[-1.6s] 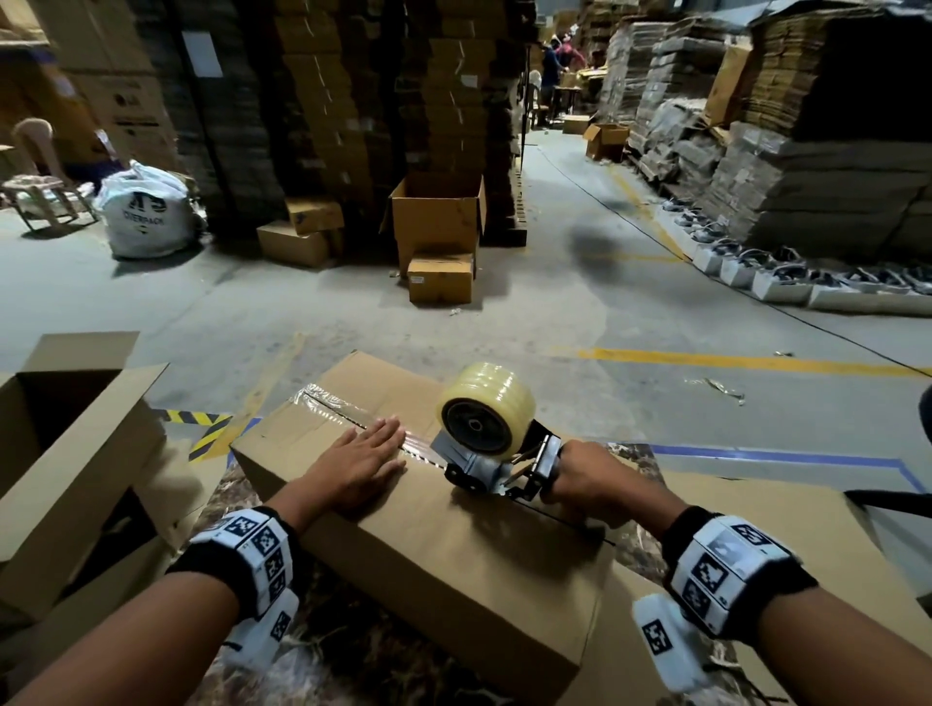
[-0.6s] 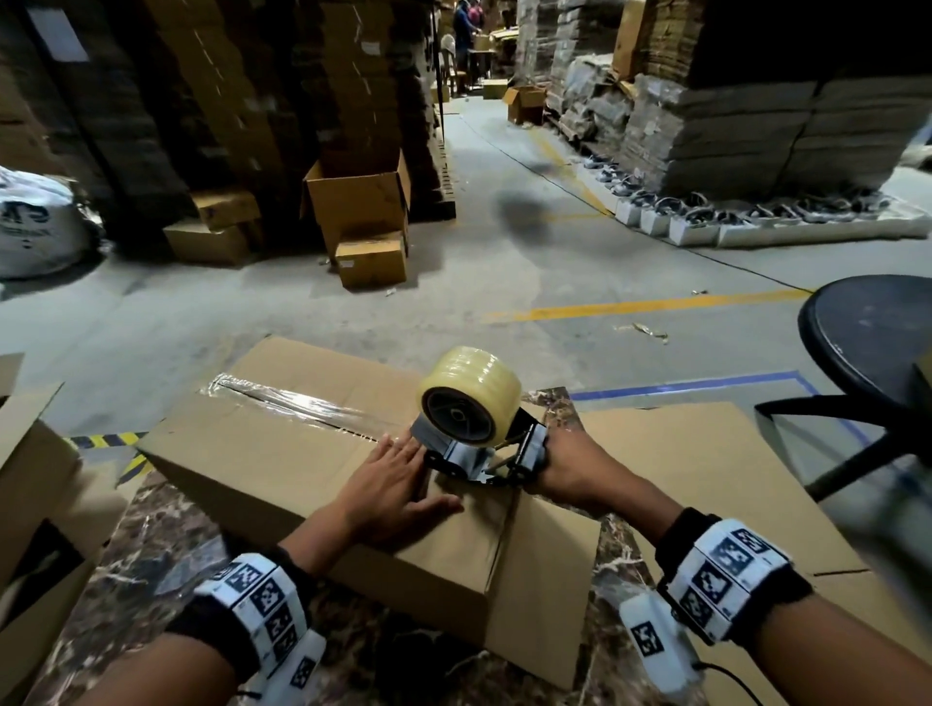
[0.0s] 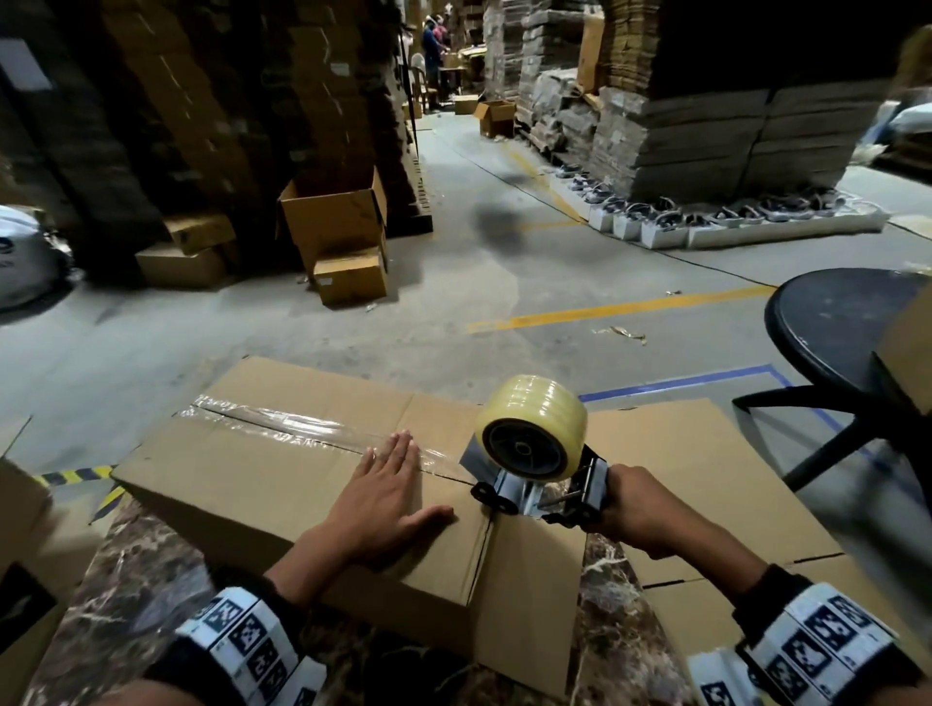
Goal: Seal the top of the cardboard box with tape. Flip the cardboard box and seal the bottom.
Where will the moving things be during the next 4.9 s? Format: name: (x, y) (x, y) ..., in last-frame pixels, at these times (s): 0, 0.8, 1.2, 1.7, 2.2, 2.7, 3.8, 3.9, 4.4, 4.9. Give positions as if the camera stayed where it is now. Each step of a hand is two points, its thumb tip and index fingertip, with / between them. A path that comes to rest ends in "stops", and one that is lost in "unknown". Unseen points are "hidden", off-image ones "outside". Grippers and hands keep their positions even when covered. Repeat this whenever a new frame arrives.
long brown cardboard box: (328, 488) (329, 482) (325, 481) (324, 479) (338, 461) (339, 463) (420, 479) stops
handheld tape dispenser: (534, 459) (595, 507) (576, 521) (621, 525) (608, 645) (592, 517) (157, 647) (158, 644) (156, 628) (156, 628)
left hand: (451, 510)/(418, 438) (500, 535)/(477, 455) (496, 535)/(470, 465) (501, 512)/(476, 451) (442, 502)/(449, 445) (358, 465)/(368, 414) outside outside (152, 401)/(153, 384) (198, 401)/(208, 413)
right hand: (580, 524)/(595, 517) (615, 560)/(635, 554) (604, 600)/(617, 596) (589, 584)/(595, 604) (560, 664)/(557, 680) (529, 559)/(523, 585) outside (140, 697)/(164, 699) (202, 493)/(224, 471) (249, 494)/(299, 465)

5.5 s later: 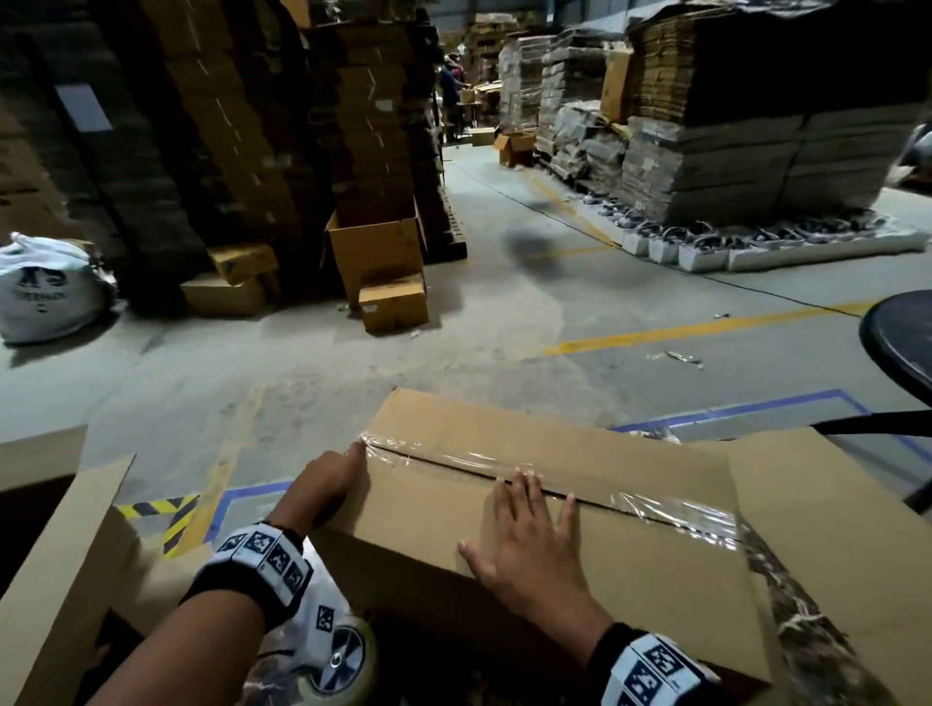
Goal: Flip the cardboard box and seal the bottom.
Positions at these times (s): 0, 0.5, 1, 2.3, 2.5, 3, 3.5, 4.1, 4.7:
long brown cardboard box: (546, 531) (514, 519) (474, 521) (477, 519) (479, 528) (473, 530) (488, 530) (532, 552) (566, 536)
left hand: (361, 441)/(349, 472) (546, 521)/(518, 464) (616, 544)/(568, 475) (726, 569)/(669, 506) (726, 575)/(666, 508) (711, 558)/(651, 500) (695, 569)/(651, 506) (507, 498)/(469, 455) (382, 436)/(358, 463)
right hand: (464, 538)/(502, 476) (569, 522)/(590, 481) (712, 524)/(715, 529) (732, 513)/(729, 512) (725, 511)/(729, 524) (704, 515)/(731, 485) (681, 539)/(685, 480) (711, 535)/(671, 484) (628, 535)/(666, 485)

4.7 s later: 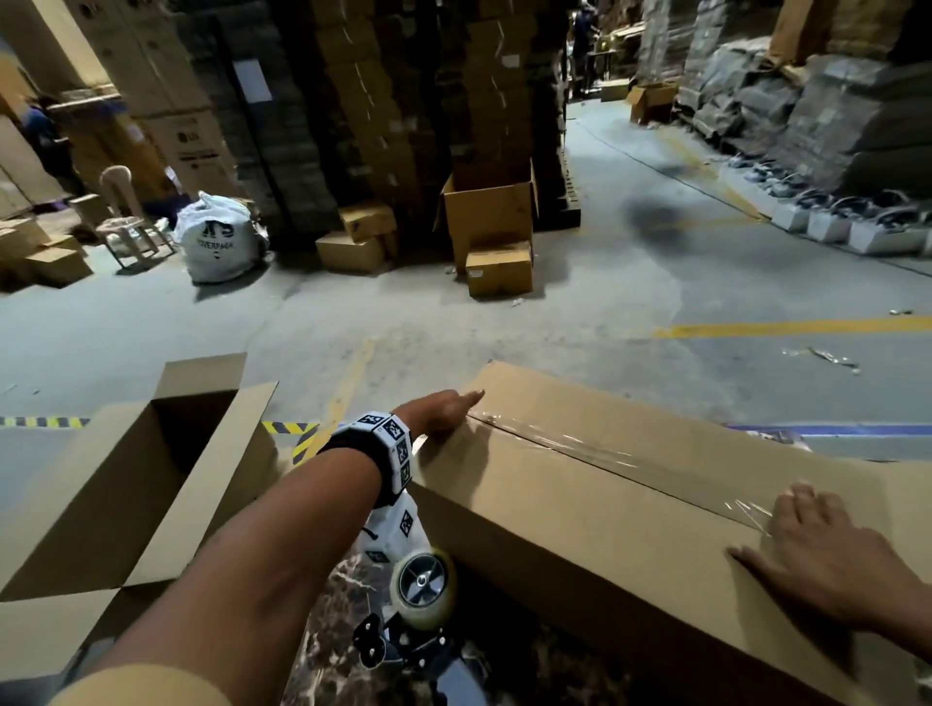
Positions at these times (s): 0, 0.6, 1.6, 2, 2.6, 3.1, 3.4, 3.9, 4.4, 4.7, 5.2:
long brown cardboard box: (655, 524) (661, 535) (580, 491) (582, 494) (573, 496) (570, 503) (567, 503) (569, 502) (596, 518) (610, 516) (654, 488)
left hand: (481, 393)/(456, 415) (497, 408)/(463, 437) (610, 466)/(578, 415) (713, 537)/(687, 462) (830, 574)/(758, 478) (818, 579)/(773, 492) (833, 574)/(768, 490) (841, 567)/(760, 488) (784, 570)/(738, 494) (568, 442)/(532, 411) (527, 430)/(494, 417)
right hand: (729, 533)/(786, 492) (735, 542)/(792, 494) (755, 564)/(762, 495) (781, 563)/(808, 497) (855, 550)/(903, 498) (871, 587)/(810, 520) (890, 589)/(853, 539) (880, 569)/(852, 525) (857, 575)/(854, 506) (823, 593)/(803, 504) (804, 565)/(749, 467)

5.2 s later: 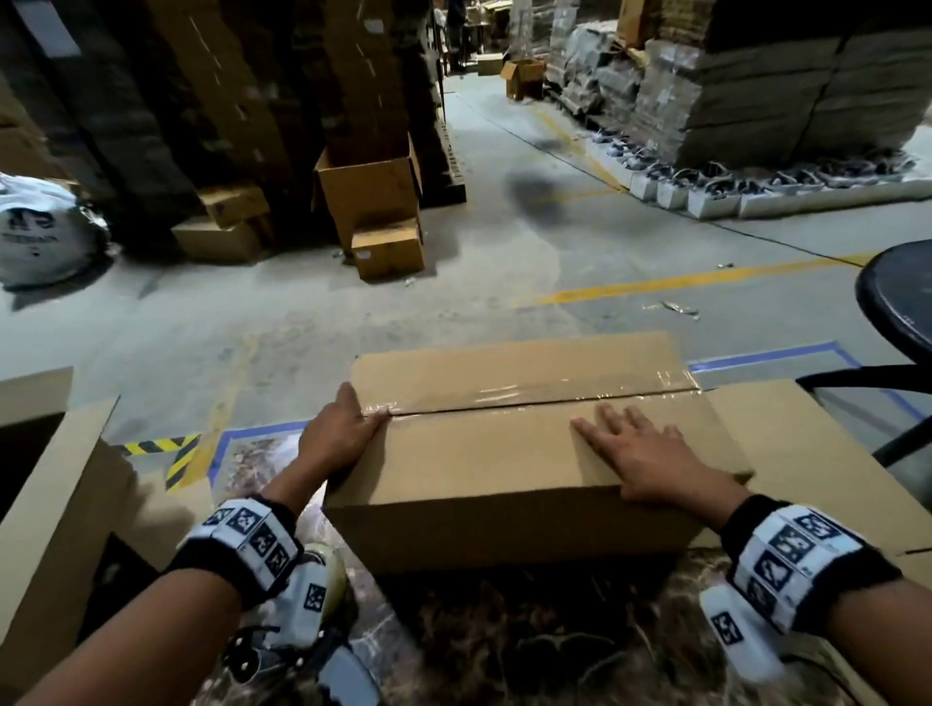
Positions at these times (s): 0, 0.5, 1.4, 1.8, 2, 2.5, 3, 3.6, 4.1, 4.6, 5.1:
long brown cardboard box: (524, 444) (561, 430) (536, 427) (531, 421) (530, 422) (532, 419) (546, 427) stops
handheld tape dispenser: (299, 640) (299, 640) (299, 640) (299, 640) (299, 640) (299, 640) (299, 640) (285, 626) (244, 609) (282, 552) (377, 431)
left hand: (385, 410)/(354, 401) (405, 388)/(376, 363) (544, 479)/(505, 433) (583, 541)/(581, 480) (569, 542)/(576, 472) (552, 566)/(549, 467) (315, 568)/(304, 550) outside (176, 626)/(235, 614) (230, 521)/(268, 514) (282, 490)/(322, 471)
right hand: (620, 488)/(577, 412) (525, 517)/(506, 446) (621, 478)/(601, 456) (627, 506)/(599, 460) (622, 514)/(596, 462) (604, 538)/(589, 446) (374, 602)/(383, 558) outside/(332, 688) (282, 663)/(274, 676) (328, 617)/(353, 595) (427, 523)/(431, 508)

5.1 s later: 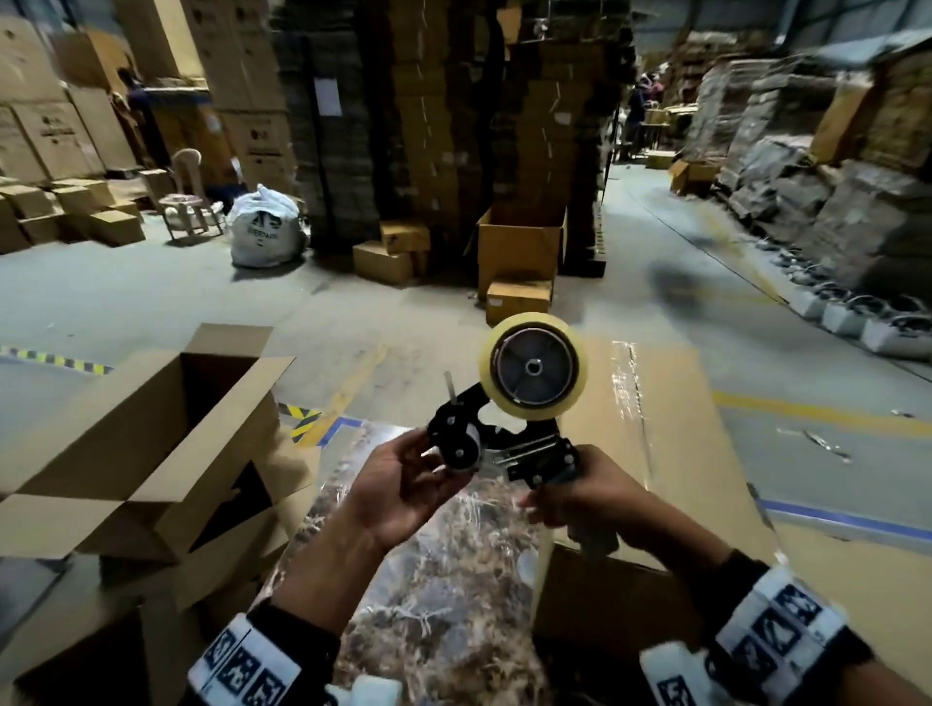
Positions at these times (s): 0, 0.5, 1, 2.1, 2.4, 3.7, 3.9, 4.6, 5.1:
long brown cardboard box: (641, 495) (641, 495) (641, 495) (641, 495) (641, 495) (641, 495) (641, 495) (622, 472) (603, 454)
handheld tape dispenser: (520, 412) (605, 458) (629, 475) (651, 510) (650, 517) (629, 513) (633, 502) (744, 531) (657, 507)
left hand: (436, 435)/(466, 433) (571, 527)/(575, 522) (559, 543)/(559, 518) (522, 530)/(514, 500) (521, 537)/(511, 503) (551, 514)/(551, 509) (546, 532)/(553, 528) (639, 589)/(631, 527) (548, 536)/(568, 511)
right hand: (529, 506)/(534, 497) (659, 536)/(683, 542) (696, 550)/(710, 561) (719, 569)/(737, 571) (712, 568)/(740, 573) (691, 572)/(718, 573) (694, 563)/(719, 564) (792, 608)/(794, 580) (693, 583)/(676, 549)

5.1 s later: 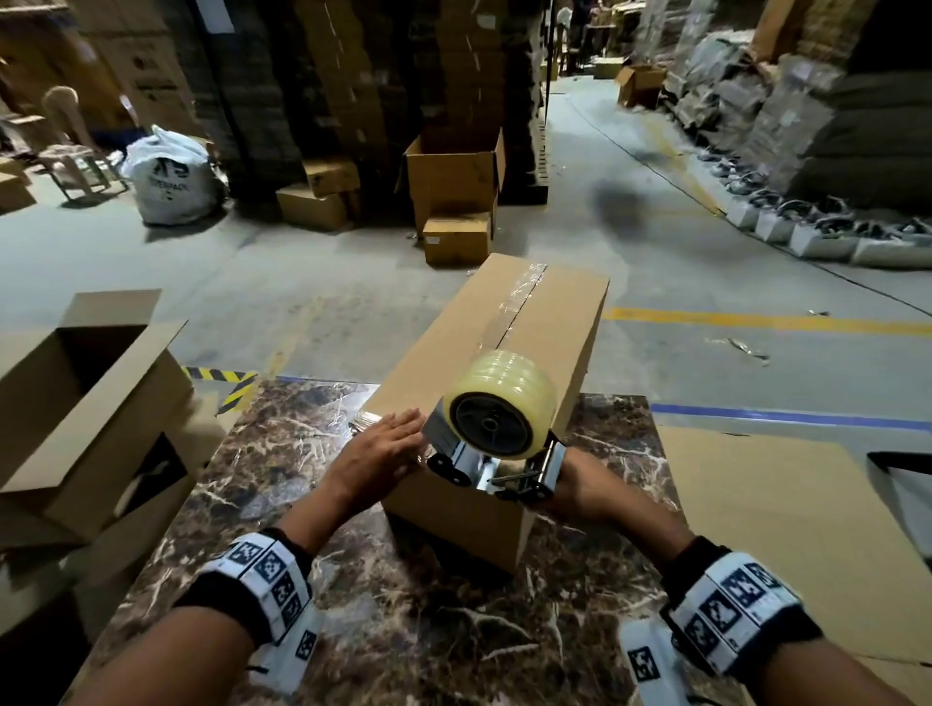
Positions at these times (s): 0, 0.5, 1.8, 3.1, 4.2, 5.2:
long brown cardboard box: (488, 386) (477, 390) (484, 393) (482, 393) (466, 402) (464, 403)
handheld tape dispenser: (498, 434) (492, 433) (582, 495) (636, 585) (629, 560) (629, 560)
left hand: (408, 474)/(425, 448) (433, 500)/(435, 441) (508, 503)/(509, 472) (513, 516)/(518, 471) (467, 456)/(474, 432) (467, 505)/(469, 444)
right hand: (521, 502)/(513, 471) (517, 506)/(513, 479) (616, 556)/(625, 539) (602, 621)/(600, 639) (534, 419)/(563, 422) (477, 485)/(497, 453)

